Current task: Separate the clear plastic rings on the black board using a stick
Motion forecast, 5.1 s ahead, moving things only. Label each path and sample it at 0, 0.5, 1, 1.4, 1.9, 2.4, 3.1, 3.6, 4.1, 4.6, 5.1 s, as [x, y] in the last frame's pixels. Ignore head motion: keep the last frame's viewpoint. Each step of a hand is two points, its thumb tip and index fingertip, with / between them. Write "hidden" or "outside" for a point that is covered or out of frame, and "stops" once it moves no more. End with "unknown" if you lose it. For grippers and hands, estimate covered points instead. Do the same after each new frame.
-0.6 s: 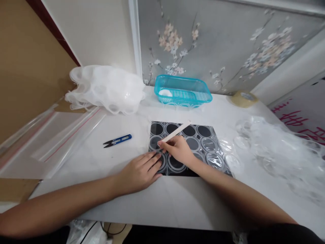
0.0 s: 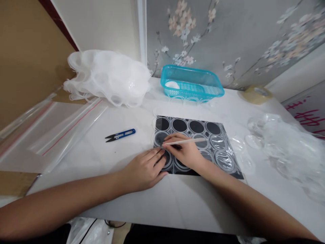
white flat stick: [184, 141] [196, 134] [211, 140] [210, 141] [200, 172] [258, 134] [232, 145] [216, 156] [256, 146] [255, 146] [274, 150]
clear plastic sheet of rings: [188, 136] [186, 138] [197, 134] [197, 134] [197, 135] [198, 133] [202, 134] [199, 133] [203, 131] stops
left hand: [168, 172]/[167, 158] [166, 172]/[166, 160] [181, 177]/[183, 151] [181, 175]/[184, 148] [182, 178]/[181, 147] [183, 179]/[183, 146] unknown
right hand: [165, 145]/[164, 146] [180, 122]/[177, 125] [188, 142]/[186, 145] [187, 144]/[184, 145] [184, 152]/[181, 152] [224, 124]/[224, 131] [208, 143]/[206, 146] [210, 139]/[205, 140] [229, 141]/[226, 146] [229, 141]/[226, 144] [243, 134]/[237, 136]

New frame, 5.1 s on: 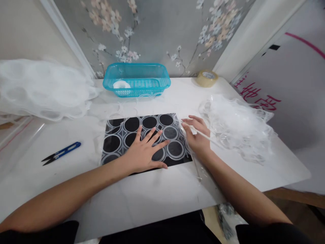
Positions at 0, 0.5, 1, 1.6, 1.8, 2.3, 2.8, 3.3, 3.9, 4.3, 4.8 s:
white flat stick: [204, 136] [193, 133] [180, 147] [210, 130] [228, 127] [202, 128] [209, 129] [207, 130] [265, 86] [210, 117] [129, 137]
clear plastic sheet of rings: [151, 131] [151, 132] [151, 133] [153, 131] [152, 130] [152, 130] [153, 131] [153, 130] [151, 132] [149, 134] [137, 140]
right hand: [181, 127]/[178, 129] [172, 137]/[171, 138] [174, 135]/[170, 136] [189, 129]/[188, 134] [202, 120]/[198, 123] [188, 130]/[186, 131] [188, 129]/[186, 130] [187, 130]/[185, 132] [242, 92]/[239, 95] [186, 123]/[186, 124] [110, 151]/[108, 151]

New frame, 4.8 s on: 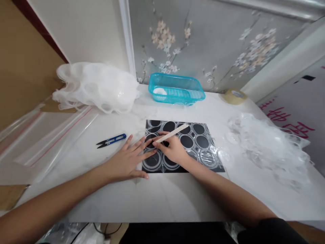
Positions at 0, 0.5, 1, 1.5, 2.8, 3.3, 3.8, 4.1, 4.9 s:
white flat stick: [172, 134] [173, 143] [171, 133] [193, 140] [229, 111] [209, 141] [209, 146] [197, 149] [229, 141]
clear plastic sheet of rings: [178, 138] [175, 139] [173, 140] [180, 138] [181, 136] [183, 135] [183, 135] [182, 136] [187, 133]
left hand: [149, 178]/[156, 151] [150, 178]/[157, 152] [151, 183]/[156, 151] [166, 179]/[168, 150] [171, 179]/[171, 150] [192, 176]/[185, 147] [190, 177]/[185, 148] [191, 179]/[185, 148] [209, 174]/[200, 147]
right hand: [154, 143]/[151, 142] [154, 148]/[151, 148] [162, 126]/[158, 126] [174, 144]/[171, 145] [202, 113]/[198, 113] [190, 143]/[186, 144] [190, 146]/[185, 146] [190, 143]/[183, 137] [208, 141]/[202, 140]

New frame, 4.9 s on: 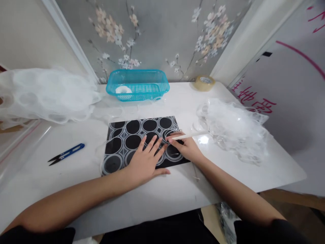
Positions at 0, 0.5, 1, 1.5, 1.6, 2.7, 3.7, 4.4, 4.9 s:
white flat stick: [188, 136] [190, 141] [190, 140] [181, 141] [190, 126] [202, 131] hidden [168, 140] [180, 146]
clear plastic sheet of rings: [149, 134] [149, 135] [149, 135] [149, 136] [149, 136] [152, 134] [150, 137] [119, 153] [119, 153]
small bunch of clear plastic rings: hidden hidden hidden hidden hidden hidden hidden [142, 159] [128, 182]
right hand: [169, 139]/[165, 139] [169, 142]/[165, 141] [169, 142]/[165, 141] [174, 134]/[168, 129] [181, 124]/[175, 120] [186, 132]/[181, 132] unknown

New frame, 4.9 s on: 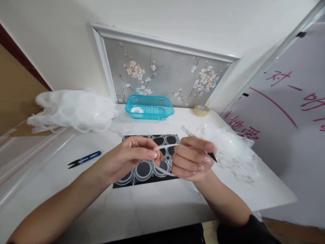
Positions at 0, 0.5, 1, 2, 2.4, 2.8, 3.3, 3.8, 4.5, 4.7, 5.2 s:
white flat stick: [196, 140] [212, 184] [180, 154] [146, 170] [143, 204] [174, 135] [175, 158] [166, 168] [185, 147] [216, 156] [186, 170]
clear plastic sheet of rings: [150, 149] [150, 149] [150, 149] [136, 159] [136, 159] [136, 157] [144, 156] [148, 154] [146, 156] [148, 155] [154, 153]
small bunch of clear plastic rings: [168, 159] [170, 174] [154, 172] [139, 170] [139, 176] [150, 173] [165, 169] [158, 165] hidden hidden hidden
left hand: [158, 155]/[157, 159] [158, 155]/[161, 158] [153, 158]/[152, 154] [114, 207]/[122, 199] [116, 210]/[123, 195] [115, 221]/[122, 196] [128, 210]/[132, 193] [140, 205]/[143, 189] [139, 216]/[142, 191] [139, 214]/[142, 191] [159, 215]/[163, 187]
right hand: [209, 147]/[214, 152] outside [154, 183]/[154, 184] [126, 181]/[124, 181] [126, 190]/[123, 191] [155, 139]/[156, 142] [167, 157]/[167, 159] [147, 177]/[144, 177] [169, 150]/[166, 152] [188, 151]/[184, 150] [167, 174]/[163, 173]

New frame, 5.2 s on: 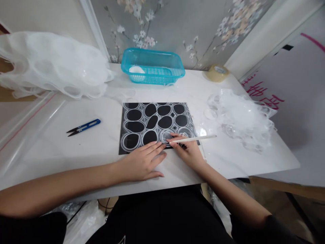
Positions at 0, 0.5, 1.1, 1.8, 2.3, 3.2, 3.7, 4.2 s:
white flat stick: [193, 139] [186, 150] [214, 138] [212, 138] [261, 121] [227, 135] [236, 120] [309, 110]
clear plastic sheet of rings: [158, 121] [159, 121] [160, 120] [160, 120] [162, 118] [164, 117] [160, 119] [158, 117]
left hand: [164, 177]/[166, 154] [164, 184]/[166, 154] [183, 175]/[183, 151] [188, 169]/[186, 148] [187, 173]/[185, 148] [207, 158]/[201, 141] [203, 162]/[200, 143] [200, 157]/[197, 143]
right hand: [172, 143]/[167, 142] [178, 137]/[171, 133] [190, 139]/[185, 138] [191, 140]/[185, 139] [230, 114]/[223, 114] [207, 134]/[202, 134] [222, 119]/[214, 117] [269, 107]/[260, 107]

